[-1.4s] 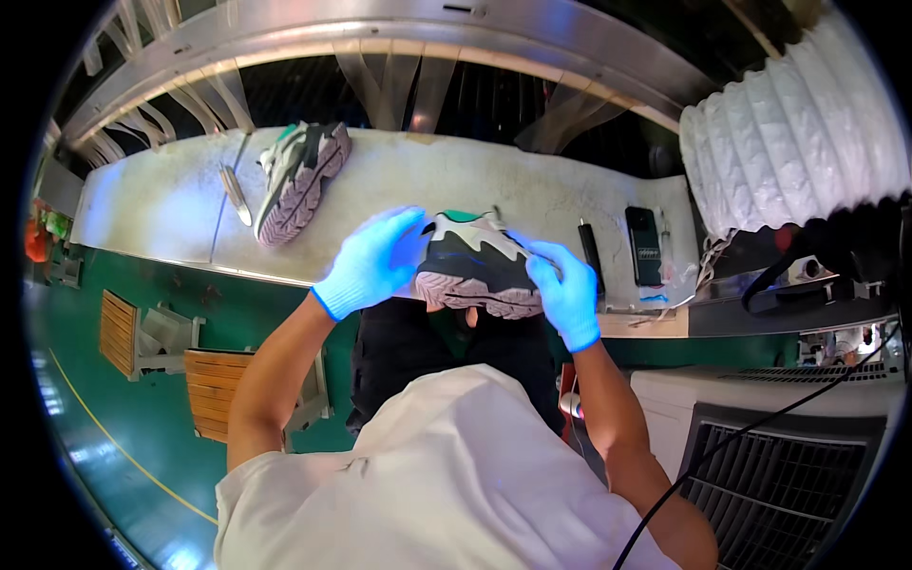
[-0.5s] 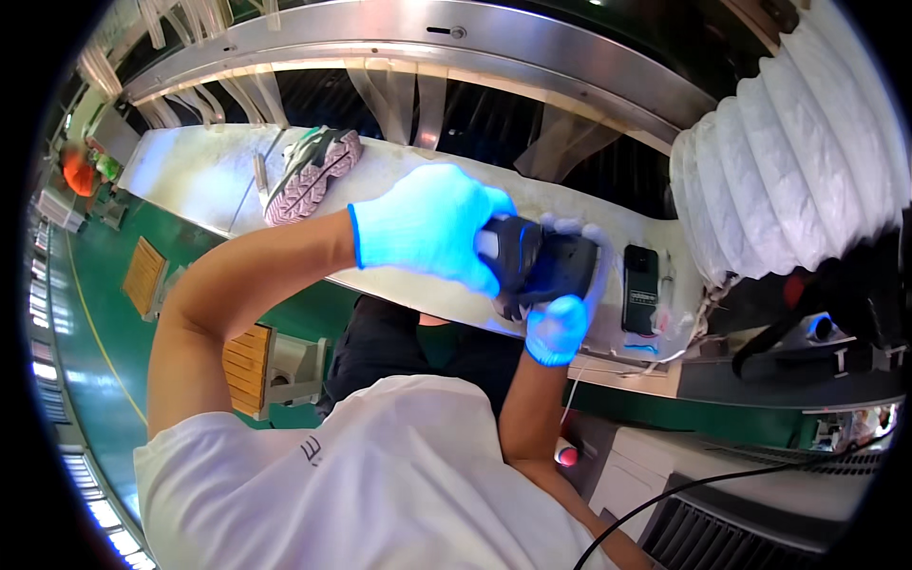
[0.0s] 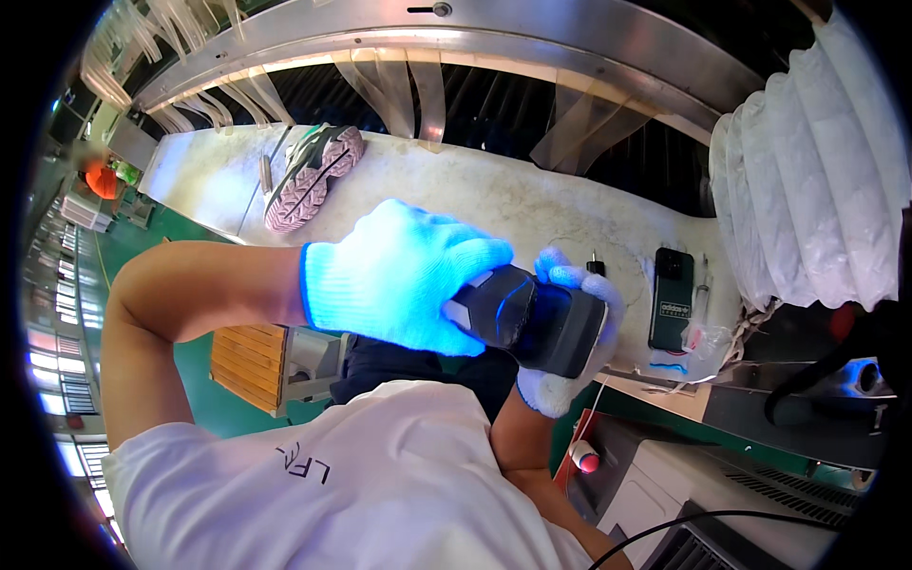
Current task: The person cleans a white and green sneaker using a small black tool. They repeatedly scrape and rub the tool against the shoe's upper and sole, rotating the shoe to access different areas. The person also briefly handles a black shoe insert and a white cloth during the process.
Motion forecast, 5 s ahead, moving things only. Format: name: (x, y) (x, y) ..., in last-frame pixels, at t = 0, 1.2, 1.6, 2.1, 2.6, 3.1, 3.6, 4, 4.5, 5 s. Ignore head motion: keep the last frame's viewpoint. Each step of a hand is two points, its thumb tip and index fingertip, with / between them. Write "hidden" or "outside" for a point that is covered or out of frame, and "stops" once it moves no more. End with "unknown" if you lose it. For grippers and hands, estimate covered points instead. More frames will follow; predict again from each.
white, black and green sneaker: (520, 316) (580, 360) (565, 372) (518, 345) (429, 293) (423, 289) (425, 282) (413, 278) stops
black-handled scraper knife: (596, 266) (596, 266) (596, 266) (596, 266) (596, 266) (584, 306) (507, 288) (494, 279) (482, 280) (464, 259)
left hand: (466, 334)/(497, 255) (535, 339)/(549, 320) (520, 377)/(565, 333) (493, 428)/(508, 407) (421, 396)/(414, 266) (403, 366)/(387, 227) (417, 362)/(397, 226) (410, 358)/(404, 215) (402, 320)/(405, 237) (397, 315)/(401, 233)
right hand: (565, 378)/(589, 272) (628, 372)/(644, 287) (581, 390)/(619, 315) (587, 407)/(581, 349) (524, 381)/(583, 334) (584, 267)/(570, 266) (598, 243)/(527, 249) (583, 236)/(510, 249) (558, 239)/(485, 257) (508, 197)/(461, 235)

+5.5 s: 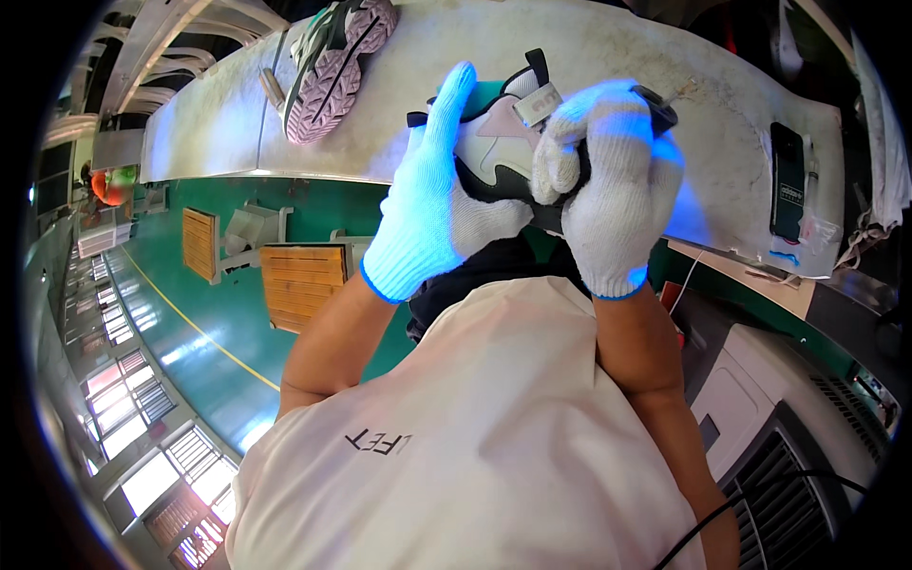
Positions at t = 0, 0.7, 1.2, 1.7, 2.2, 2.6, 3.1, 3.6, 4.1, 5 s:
white, black and green sneaker: (503, 154) (529, 159) (592, 140) (564, 136) (622, 141) (567, 141) (593, 140) (595, 145) (591, 134) (594, 150)
black-handled scraper knife: (606, 150) (573, 205) (743, 157) (687, 151) (666, 114) (683, 138) (685, 155) (695, 122) (708, 126) (682, 148)
left hand: (517, 211)/(464, 72) (538, 214)/(480, 76) (582, 182)/(583, 83) (611, 202)/(623, 147) (619, 218)/(673, 136) (496, 179)/(499, 104) (576, 192)/(605, 58) (577, 195)/(613, 64) (580, 185)/(620, 73) (577, 210)/(598, 109)
right hand: (613, 85)/(563, 142) (576, 222)/(594, 127) (743, 98)/(722, 121) (655, 98)/(638, 124) (627, 54)/(626, 80) (622, 81)/(622, 87) (629, 83)/(641, 112) (759, 61)/(710, 59) (783, 82)/(738, 73) (733, 92)/(698, 94)

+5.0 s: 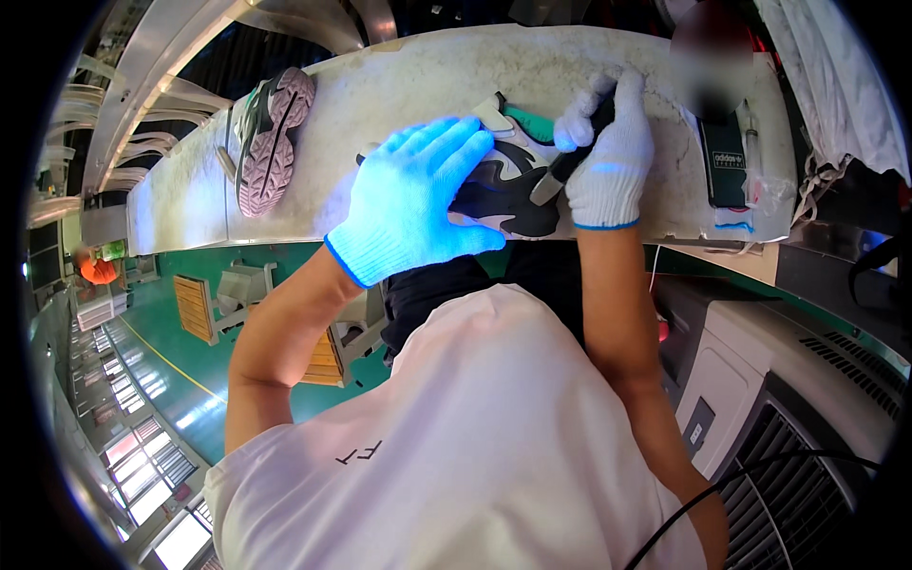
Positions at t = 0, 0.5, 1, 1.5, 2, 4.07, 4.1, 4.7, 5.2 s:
white, black and green sneaker: (492, 174) (490, 172) (489, 180) (493, 177) (494, 180) (465, 196) (464, 196) (470, 173) (471, 171)
black-handled scraper knife: (577, 148) (570, 150) (552, 149) (571, 151) (561, 142) (554, 221) (553, 219) (632, 155) (583, 130)
left hand: (490, 232)/(486, 135) (490, 233)/(487, 137) (501, 241)/(489, 137) (498, 244)/(491, 144) (517, 241)/(496, 157) (479, 232)/(418, 119) (478, 232)/(419, 120) (463, 168)/(423, 87) (473, 174)/(431, 91)
right hand: (632, 73)/(592, 87) (641, 85)/(595, 90) (602, 68)/(560, 81) (621, 72)/(582, 95) (637, 85)/(593, 87) (580, 149)/(558, 168) (578, 155)/(558, 170) (699, 79)/(661, 103) (605, 40)/(589, 85)

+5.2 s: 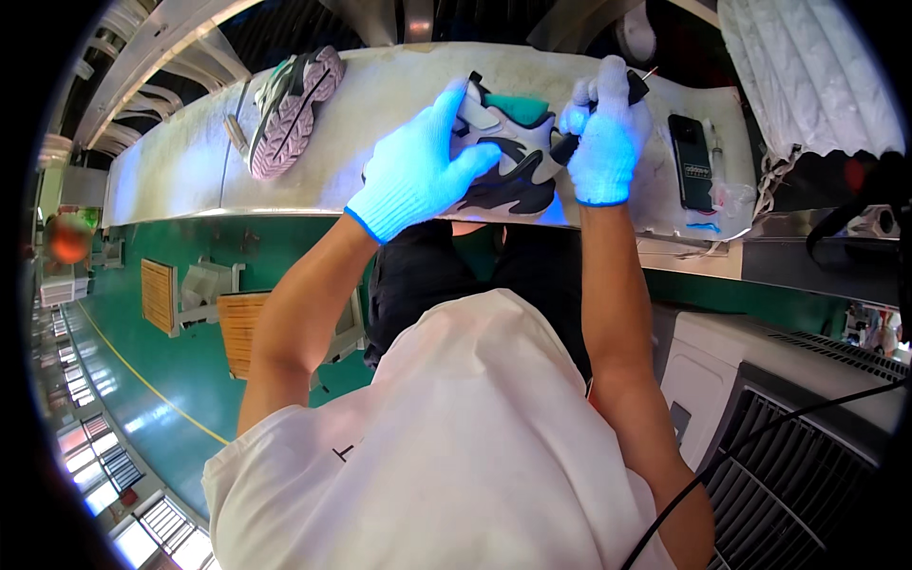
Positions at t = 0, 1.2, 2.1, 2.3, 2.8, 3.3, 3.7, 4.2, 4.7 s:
white, black and green sneaker: (487, 157) (469, 239) (474, 245) (459, 246) (469, 209) (501, 126) (491, 120) (491, 155) outside
black-handled scraper knife: (587, 128) (551, 192) (525, 191) (471, 172) (606, 185) (566, 186) (553, 181) (578, 176) (617, 170)
left hand: (491, 158)/(462, 85) (472, 271)/(454, 236) (492, 272)/(466, 242) (473, 258)/(436, 239) (467, 232)/(435, 167) (482, 170)/(474, 88) (478, 162)/(466, 91) (481, 195)/(477, 130) (295, 136)/(232, 109)
right hand: (612, 61)/(595, 94) (515, 156)/(513, 178) (490, 181)/(506, 185) (415, 146)/(437, 164) (613, 126)/(595, 144) (534, 182)/(546, 173) (518, 177)/(533, 174) (587, 158)/(599, 121) outside

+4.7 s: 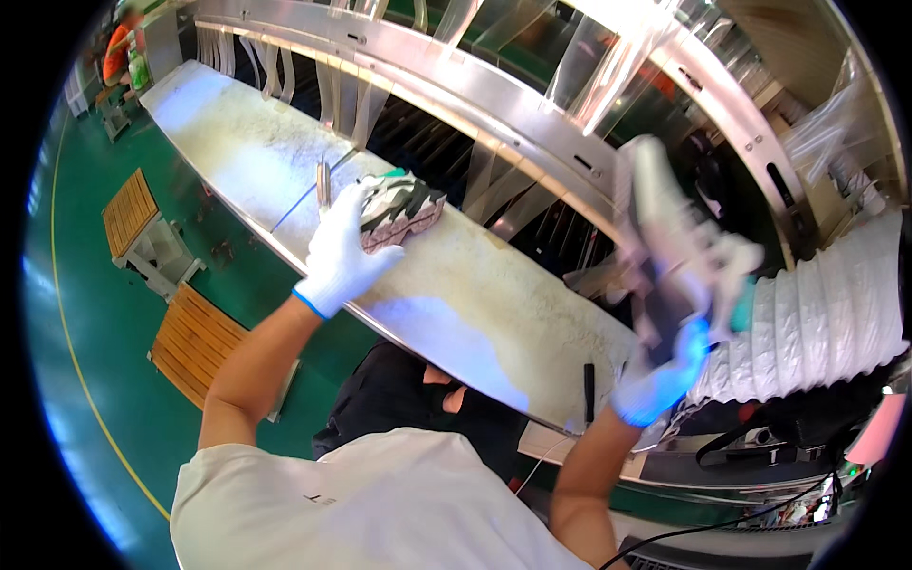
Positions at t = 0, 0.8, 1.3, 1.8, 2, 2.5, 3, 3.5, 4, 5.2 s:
white, black and green sneaker: (392, 214) (484, 350) (504, 346) (508, 347) (510, 343) (498, 365) (500, 364) (502, 344) (495, 354) (503, 381)
black-handled scraper knife: (589, 392) (589, 392) (595, 376) (585, 383) (564, 368) (541, 383) (545, 374) (584, 391) (564, 350) (551, 394)
left hand: (395, 250)/(368, 184) (462, 365)/(515, 318) (490, 380)/(516, 305) (495, 376)/(516, 308) (495, 376)/(515, 309) (483, 387)/(512, 328) (486, 377)/(502, 321) (493, 378)/(504, 308) (495, 380)/(510, 320) (493, 391)/(504, 326)
right hand: (685, 323)/(689, 294) (542, 307)/(534, 297) (582, 356)/(608, 349) (627, 344)/(612, 339) (616, 318)/(605, 326) (504, 389)/(568, 336) (504, 385)/(561, 334) (615, 356)/(600, 360) (583, 303)/(569, 313) (586, 373)/(567, 382)

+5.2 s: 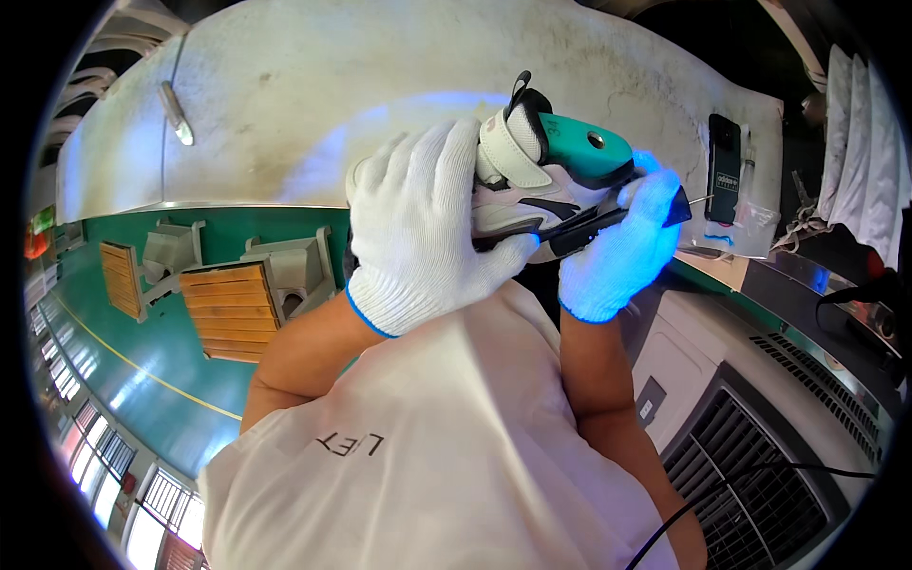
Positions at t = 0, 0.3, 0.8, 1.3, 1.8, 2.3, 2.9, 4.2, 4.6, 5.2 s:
white, black and green sneaker: (524, 192) (509, 202) (501, 196) (518, 184) (505, 193) (465, 228) (500, 219) (512, 89) (532, 138) hidden
black-handled scraper knife: (606, 224) (578, 237) (576, 244) (626, 253) (610, 223) (634, 203) (607, 166) (623, 176) (634, 201) (634, 201)
left hand: (505, 228)/(473, 118) (484, 255)/(473, 130) (476, 238)/(472, 113) (499, 234)/(466, 100) (496, 239)/(478, 132) (448, 240)/(423, 221) (496, 243)/(470, 180) (487, 145)/(469, 47) (481, 192)/(494, 112) (386, 129)/(366, 83)
right hand: (663, 164)/(632, 181) (599, 180)/(622, 152) (610, 171)/(591, 160) (666, 166)/(635, 179) (618, 146)/(590, 166) (605, 142)/(577, 172) (542, 120)/(547, 125) (595, 160)/(600, 151) (593, 143)/(575, 104) unknown

